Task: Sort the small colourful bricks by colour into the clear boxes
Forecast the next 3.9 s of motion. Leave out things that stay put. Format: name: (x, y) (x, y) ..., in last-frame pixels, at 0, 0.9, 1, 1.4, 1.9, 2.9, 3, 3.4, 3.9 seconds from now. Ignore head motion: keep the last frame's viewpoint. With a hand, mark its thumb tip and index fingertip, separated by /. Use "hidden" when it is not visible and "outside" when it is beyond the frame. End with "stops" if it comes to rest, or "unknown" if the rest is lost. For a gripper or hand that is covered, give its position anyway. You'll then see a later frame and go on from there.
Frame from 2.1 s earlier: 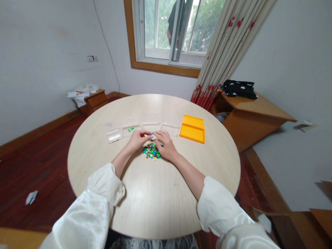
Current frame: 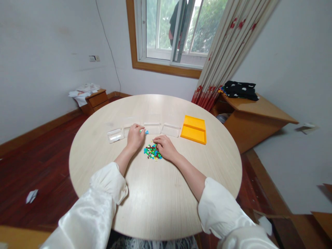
small brown brick: (154, 142) hidden hidden hidden (153, 137) (155, 135) stops
left hand: (144, 129)/(146, 129) (145, 129)/(145, 132) (145, 130)/(145, 132) (146, 131)/(147, 132) (151, 137)/(153, 136) stops
right hand: (159, 144)/(151, 144) (159, 144)/(151, 143) (159, 143)/(151, 143) (160, 143)/(151, 142) (160, 142)/(151, 139) (162, 140)/(153, 135) stops

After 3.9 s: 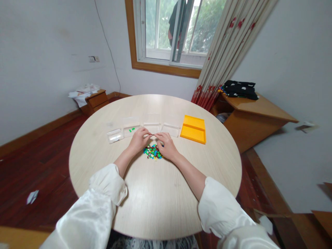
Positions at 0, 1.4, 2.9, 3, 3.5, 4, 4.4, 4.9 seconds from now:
small brown brick: (154, 135) (154, 136) (157, 135) (161, 132) (175, 127) (154, 140) (166, 130) (170, 128)
tiny green brick: hidden hidden (152, 135) (149, 133) (141, 127) (140, 129) stops
left hand: (151, 135)/(151, 137) (152, 136)/(153, 137) (152, 135)/(150, 138) (149, 133)/(147, 136) (141, 127)/(139, 134) (145, 132)/(144, 136) (142, 133)/(140, 139) (143, 134)/(140, 140)
right hand: (158, 142)/(151, 135) (158, 139)/(153, 137) (159, 137)/(158, 137) (163, 134)/(162, 134) (177, 128)/(175, 129) (155, 140)/(154, 141) (166, 132)/(165, 134) (173, 128)/(172, 130)

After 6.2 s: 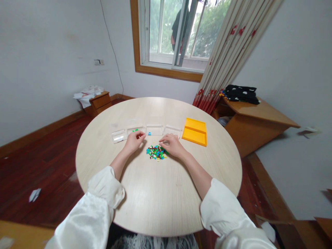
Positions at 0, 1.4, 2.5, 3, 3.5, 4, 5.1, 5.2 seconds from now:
long brown brick: (161, 141) (169, 132) (158, 141) (156, 141) (159, 137) (176, 129) (174, 134) (174, 134)
left hand: (146, 136)/(145, 138) (152, 140)/(152, 140) (153, 141)/(154, 140) (153, 142)/(154, 143) (152, 140)/(152, 143) (150, 139)/(150, 141) stops
right hand: (160, 144)/(160, 143) (168, 133)/(165, 133) (157, 141)/(156, 142) (158, 141)/(155, 141) (162, 138)/(160, 139) (178, 131)/(177, 132) stops

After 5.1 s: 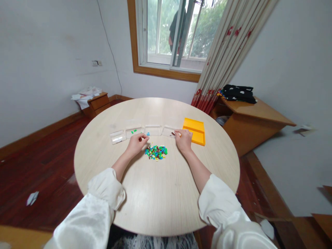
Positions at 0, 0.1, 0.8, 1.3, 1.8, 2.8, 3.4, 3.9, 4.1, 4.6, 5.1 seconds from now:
small brown brick: hidden hidden hidden (148, 147) (153, 141) (152, 141) (152, 141) (173, 130) (173, 134) stops
left hand: (148, 138)/(148, 141) (148, 138)/(147, 141) (147, 137)/(145, 140) (147, 137)/(145, 140) (148, 138)/(147, 141) (154, 142)/(152, 145) (154, 141)/(152, 145) (145, 133)/(142, 141) (143, 132)/(142, 141) (145, 135)/(142, 142) (147, 149)/(149, 150)
right hand: (176, 131)/(174, 132) (176, 131)/(174, 132) (155, 145)/(151, 144) (150, 150)/(146, 150) (154, 143)/(150, 143) (153, 142)/(152, 142) (153, 142)/(150, 142) (173, 130)/(173, 132) (177, 130)/(177, 132) (150, 147)/(148, 148) (152, 149)/(148, 149)

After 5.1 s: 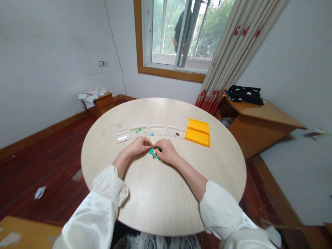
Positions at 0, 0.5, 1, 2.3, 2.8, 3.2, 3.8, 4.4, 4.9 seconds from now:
small brown brick: (154, 147) (154, 147) (154, 148) (155, 140) (155, 140) (155, 140) (177, 130) stops
left hand: (151, 148)/(153, 149) (151, 148)/(152, 150) (149, 148)/(151, 150) (156, 142)/(154, 144) (157, 141)/(154, 145) (157, 140)/(153, 145) (155, 137)/(150, 144) stops
right hand: (156, 149)/(152, 149) (154, 149)/(153, 150) (154, 151)/(152, 151) (156, 142)/(155, 141) (156, 142)/(155, 142) (157, 141)/(155, 141) (178, 131)/(177, 132) stops

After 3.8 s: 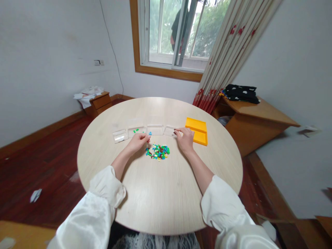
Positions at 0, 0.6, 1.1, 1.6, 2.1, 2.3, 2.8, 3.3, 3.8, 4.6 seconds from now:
small dark red brick: hidden hidden hidden (148, 147) (149, 147) (149, 147) (149, 147) (147, 137) (148, 134) (145, 132)
left hand: (153, 136)/(148, 143) (152, 136)/(147, 143) (152, 136)/(146, 143) (149, 147)/(149, 148) (149, 148)/(149, 150) (149, 147)/(149, 149) (150, 147)/(149, 149) (148, 138)/(148, 138) (150, 138)/(148, 136) (146, 130)/(145, 134)

